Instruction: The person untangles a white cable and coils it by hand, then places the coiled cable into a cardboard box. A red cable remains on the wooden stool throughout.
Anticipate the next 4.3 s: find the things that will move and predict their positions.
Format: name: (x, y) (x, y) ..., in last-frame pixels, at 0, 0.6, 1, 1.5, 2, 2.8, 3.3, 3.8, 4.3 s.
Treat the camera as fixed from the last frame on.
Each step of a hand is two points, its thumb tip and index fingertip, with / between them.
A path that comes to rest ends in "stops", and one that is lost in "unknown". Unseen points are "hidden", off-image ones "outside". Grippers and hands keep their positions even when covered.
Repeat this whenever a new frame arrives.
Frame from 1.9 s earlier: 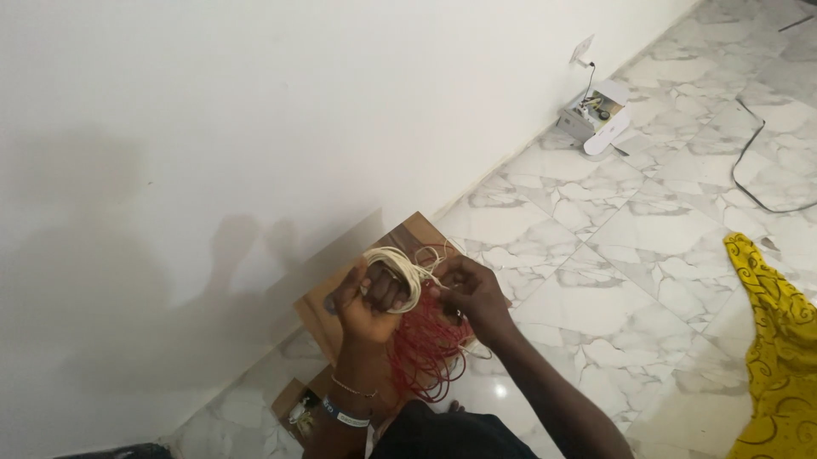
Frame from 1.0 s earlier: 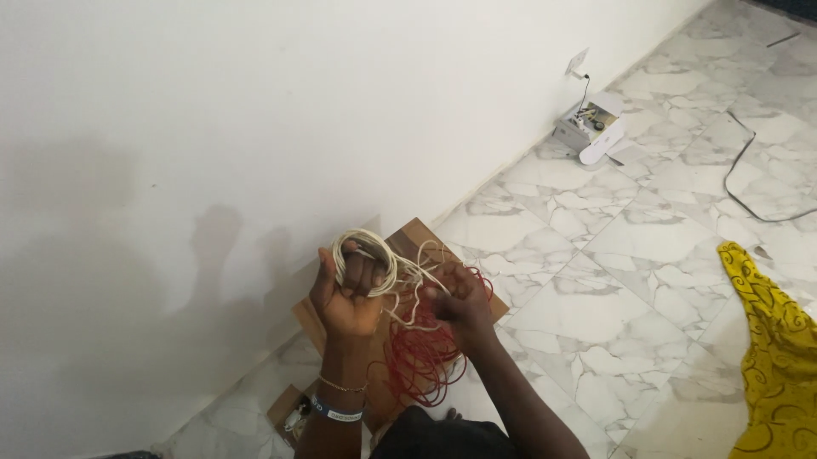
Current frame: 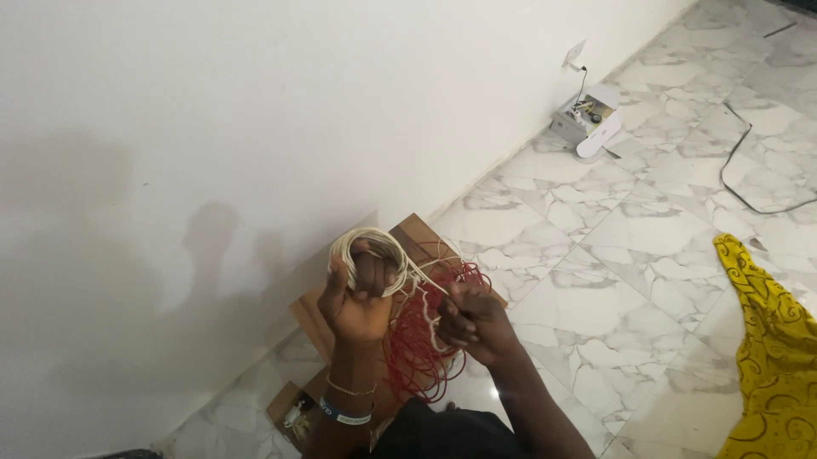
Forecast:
white cable: (370, 261) (397, 257) (394, 258) (276, 239) (81, 235) (188, 268) (195, 312) (283, 286) (383, 347)
left hand: (331, 260)/(363, 249) (426, 297)/(424, 263) (423, 272)/(412, 247) (333, 228)/(288, 194) (164, 203)/(77, 205) (236, 278)/(208, 248) (241, 296)/(219, 287) (319, 287)/(309, 266) (395, 356)/(397, 336)
right hand: (456, 287)/(456, 310) (457, 295)/(457, 313) (440, 303)/(438, 306) (411, 278)/(413, 266) (347, 317)/(350, 316) (357, 316)/(351, 285) (397, 377)/(396, 367) (390, 441)/(407, 436) (388, 281)/(409, 286)

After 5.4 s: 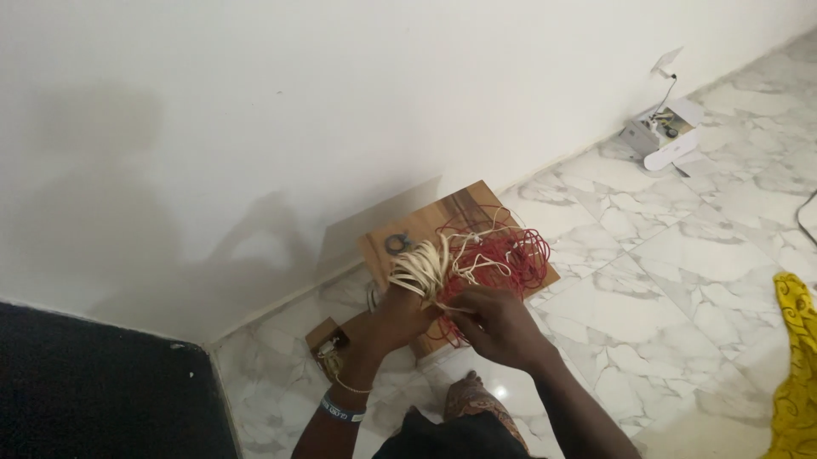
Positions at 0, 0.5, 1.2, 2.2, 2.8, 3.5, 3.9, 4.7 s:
white cable: (420, 268) (437, 317) (354, 238) (271, 255) (312, 226) (370, 206) (429, 216) (454, 247)
left hand: (442, 308)/(441, 278) (435, 342)/(446, 312) (357, 262)/(357, 215) (341, 255)/(298, 230) (342, 251)/(331, 248) (372, 239)/(374, 184) (455, 263)/(445, 204) (434, 250)/(446, 250)
right hand: (454, 314)/(452, 308) (462, 289)/(463, 280) (445, 296)/(448, 306) (445, 260)/(448, 256) (519, 158)/(516, 163) (499, 210)/(494, 208) (482, 274)/(477, 259) (478, 246)/(468, 229)

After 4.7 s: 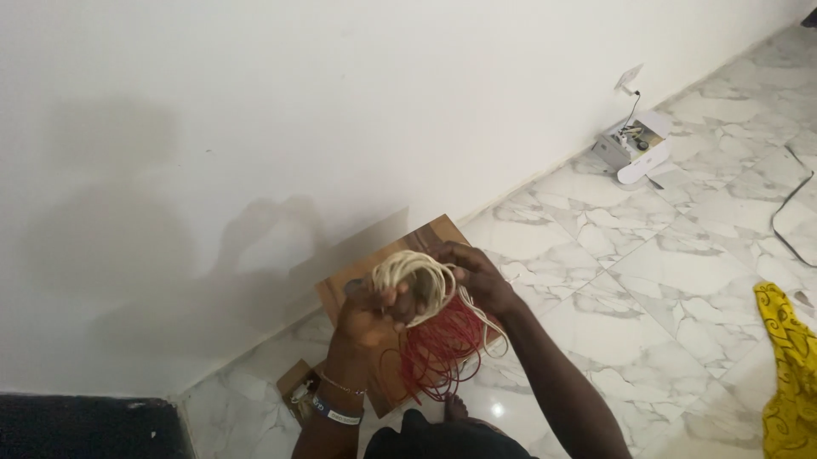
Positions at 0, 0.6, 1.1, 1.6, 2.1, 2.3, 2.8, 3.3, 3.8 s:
white cable: (412, 280) (341, 231) (342, 234) (373, 293) (408, 322) (383, 292) (391, 293) (332, 258) (403, 290)
left hand: (390, 287)/(404, 285) (318, 244)/(324, 222) (372, 249)/(360, 228) (410, 318)/(388, 284) (427, 353)/(425, 328) (402, 322)/(400, 288) (418, 323)/(415, 294) (355, 274)/(349, 259) (419, 311)/(416, 289)
right hand: (437, 278)/(428, 260) (445, 314)/(453, 331) (556, 325)/(551, 319) (494, 214)/(489, 220) (438, 213)/(439, 216) (416, 284)/(412, 282) (411, 327)/(417, 318) (422, 309)/(426, 297) (428, 199)/(423, 202)

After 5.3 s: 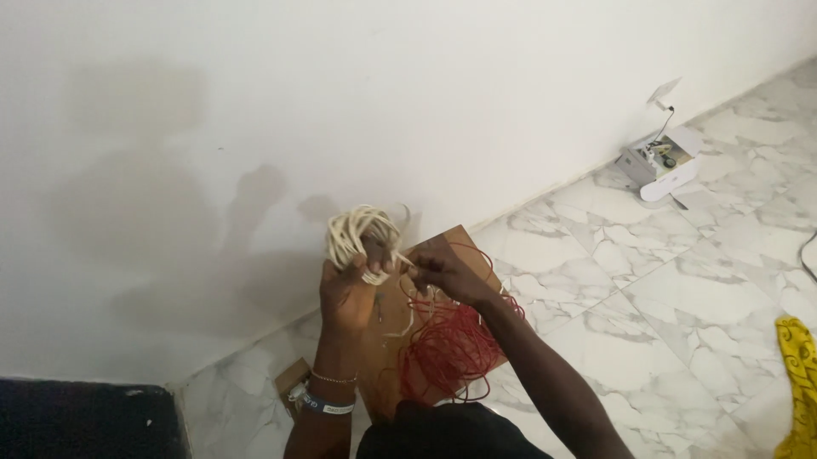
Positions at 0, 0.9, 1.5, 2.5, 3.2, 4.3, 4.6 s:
white cable: (364, 238) (262, 234) (464, 347) (412, 334) (381, 355) (390, 357) (394, 369)
left hand: (367, 263)/(373, 241) (313, 222)/(297, 226) (462, 384)/(471, 343) (437, 380)/(429, 339) (389, 354)/(388, 349) (409, 379)/(408, 359) (410, 390)/(406, 375)
right hand: (412, 274)/(410, 278) (483, 266)/(479, 271) (555, 210)/(566, 216) (431, 354)/(440, 349) (470, 354)/(469, 354) (417, 372)/(412, 366) (416, 388)/(418, 386)

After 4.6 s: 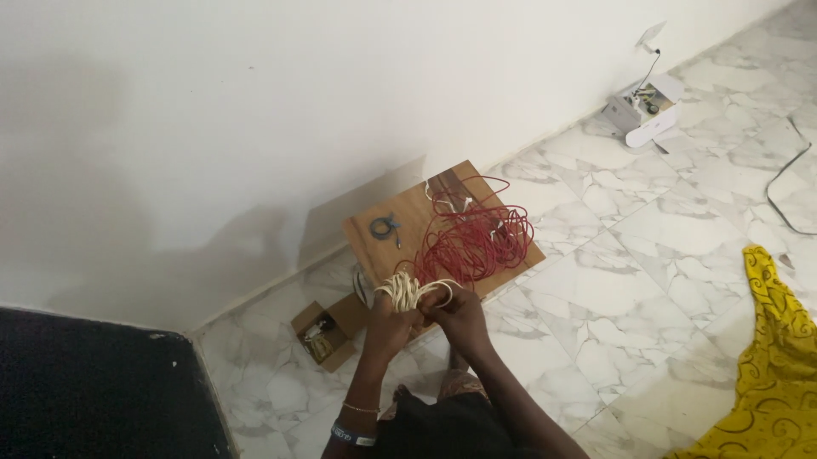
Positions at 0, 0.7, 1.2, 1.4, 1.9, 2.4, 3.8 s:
white cable: (405, 292) (426, 312) (442, 283) (446, 277) (448, 262) (448, 254) (450, 241)
left hand: (421, 309)/(416, 296) (433, 319)/(438, 306) (456, 289)/(456, 286) (459, 278)/(457, 279) (440, 264)/(449, 265) (439, 271)/(443, 263) (439, 228)/(437, 229)
right hand: (426, 309)/(428, 306) (449, 315)/(449, 307) (475, 291)/(475, 287) (475, 282)/(475, 280) (477, 258)/(474, 252) (485, 257)/(475, 243) (487, 219)/(480, 221)

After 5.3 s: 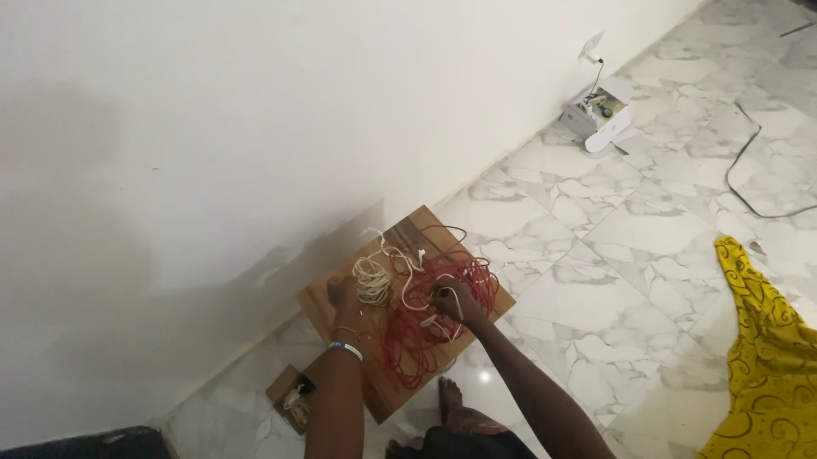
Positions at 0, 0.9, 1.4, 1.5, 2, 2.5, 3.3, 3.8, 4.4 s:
white cable: (373, 279) (387, 277) (374, 285) (371, 287) (359, 245) (362, 234) (382, 276) (372, 270) (360, 316)
left hand: (357, 269)/(343, 266) (394, 299)/(398, 268) (387, 298)/(393, 277) (382, 298)/(388, 277) (352, 249)/(357, 211) (358, 230)/(363, 190) (391, 282)/(371, 241) (348, 263)/(346, 235) (361, 301)/(361, 247)
right hand: (428, 297)/(428, 294) (443, 291)/(446, 292) (444, 301)/(445, 303) (444, 305)/(445, 305) (464, 267)/(467, 235) (419, 278)/(418, 280) (387, 299)/(391, 298) (399, 342)/(406, 322) (463, 221)/(460, 246)

